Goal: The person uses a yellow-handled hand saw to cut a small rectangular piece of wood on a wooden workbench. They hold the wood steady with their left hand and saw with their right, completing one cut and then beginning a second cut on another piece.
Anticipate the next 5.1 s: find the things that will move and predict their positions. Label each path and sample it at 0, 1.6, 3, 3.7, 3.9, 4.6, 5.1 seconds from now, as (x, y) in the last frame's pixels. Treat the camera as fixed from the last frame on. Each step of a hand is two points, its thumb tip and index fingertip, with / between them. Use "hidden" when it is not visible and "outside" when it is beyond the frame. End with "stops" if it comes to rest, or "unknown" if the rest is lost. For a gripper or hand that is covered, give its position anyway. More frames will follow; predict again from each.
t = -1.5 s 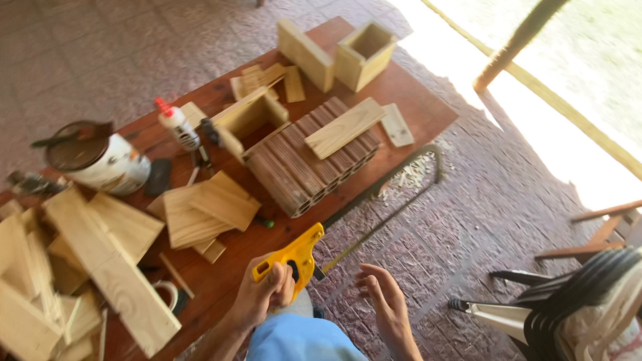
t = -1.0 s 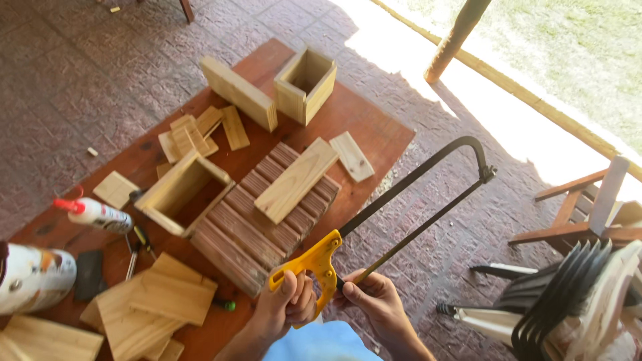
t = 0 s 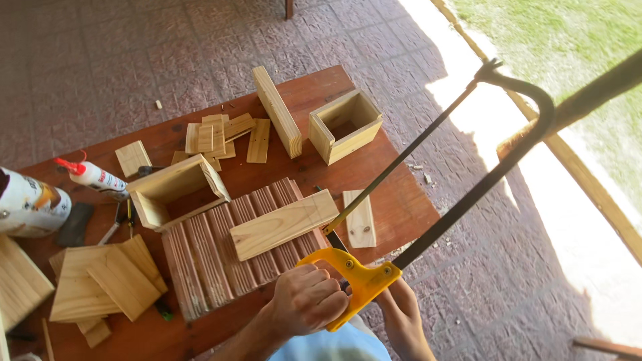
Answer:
yellow-handled hacksaw: (436, 231) (477, 236) (348, 216) (338, 210) (334, 207) (345, 216) (338, 201)
small rectangular pine board with pencil lines: (285, 225) (303, 220) stops
left hand: (351, 290)/(328, 307) (317, 234)/(296, 202) (321, 230)/(300, 194) stops
right hand: (375, 282)/(361, 277) (518, 269)/(512, 288) (375, 258)/(380, 278) (357, 251)/(366, 272) (350, 251)/(360, 270) (367, 262)/(369, 281) (358, 243)/(356, 258)

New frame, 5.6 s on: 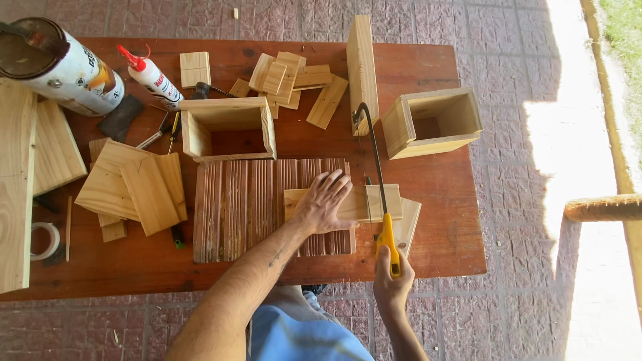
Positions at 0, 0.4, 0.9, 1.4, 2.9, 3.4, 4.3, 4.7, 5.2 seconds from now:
yellow-handled hacksaw: (383, 197) (383, 197) (385, 198) (386, 209) (386, 203) (392, 224) (390, 209) (384, 199) (386, 205)
right hand: (384, 248)/(376, 262) (383, 250)/(376, 263) (386, 254)/(378, 266) (390, 266)/(383, 281) (385, 259)/(376, 264) (396, 278)/(387, 294) (388, 265)/(380, 277) (382, 254)/(377, 268) (387, 263)/(379, 275)

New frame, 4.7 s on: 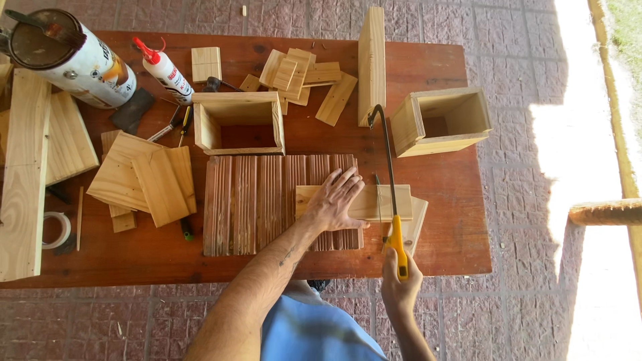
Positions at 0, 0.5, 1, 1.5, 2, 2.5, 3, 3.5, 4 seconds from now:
yellow-handled hacksaw: (393, 197) (395, 203) (402, 224) (400, 219) (398, 203) (399, 214) (400, 205) (393, 191) (395, 208)
right hand: (390, 251)/(384, 264) (394, 260)/(386, 272) (403, 284)/(393, 297) (399, 278)/(390, 291) (396, 258)/(387, 270) (401, 272)/(395, 290) (402, 258)/(392, 270) (393, 240)/(390, 257) (387, 265)/(387, 283)

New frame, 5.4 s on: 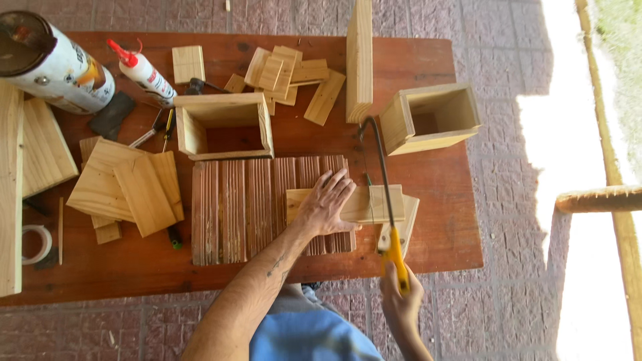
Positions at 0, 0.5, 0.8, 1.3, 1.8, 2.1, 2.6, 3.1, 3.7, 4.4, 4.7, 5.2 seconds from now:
yellow-handled hacksaw: (390, 209) (388, 191) (389, 197) (388, 199) (401, 214) (391, 196) (392, 212) (397, 219) (389, 188) (388, 188) (396, 210) (391, 192)
right hand: (388, 264)/(383, 280) (385, 244)/(383, 263) (386, 250)/(384, 270) (386, 256)/(379, 269) (394, 271)/(386, 287) (391, 251)/(387, 267) (394, 271)/(389, 287) (398, 276)/(390, 292) (388, 241)/(386, 261) (388, 240)/(386, 258) (397, 267)/(390, 283) (393, 243)/(391, 264)

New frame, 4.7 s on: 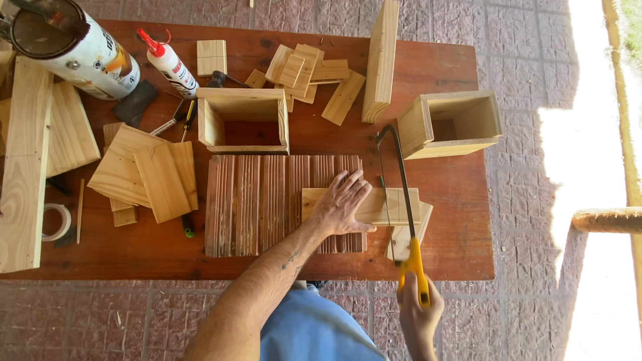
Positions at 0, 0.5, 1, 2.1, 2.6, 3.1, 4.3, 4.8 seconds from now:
yellow-handled hacksaw: (410, 218) (407, 199) (411, 230) (407, 208) (411, 236) (405, 201) (405, 200) (411, 223)
right hand: (409, 275)/(402, 291) (406, 251)/(404, 272) (412, 287)/(404, 303) (404, 265)/(395, 276) (411, 294)/(404, 313) (400, 253)/(396, 272) (402, 255)/(395, 267) (408, 281)/(398, 296)

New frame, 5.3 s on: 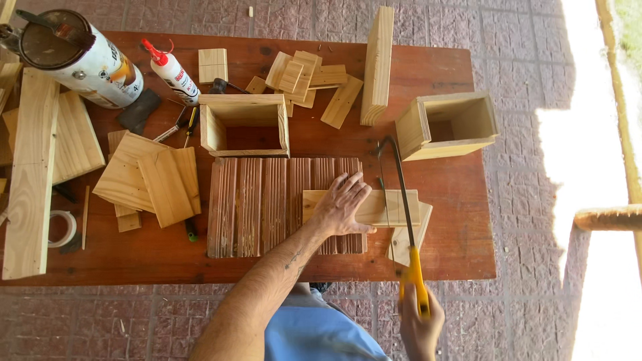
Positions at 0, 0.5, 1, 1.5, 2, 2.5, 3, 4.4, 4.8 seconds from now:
yellow-handled hacksaw: (409, 227) (407, 194) (407, 216) (412, 222) (408, 211) (408, 202) (409, 226) (407, 208) (407, 228)
right hand: (409, 286)/(402, 303) (403, 246)/(399, 262) (403, 275)/(395, 288) (406, 277)/(395, 290) (405, 265)/(399, 281) (405, 256)/(400, 271) (408, 284)/(397, 300) (404, 263)/(394, 272) (404, 282)/(394, 295)

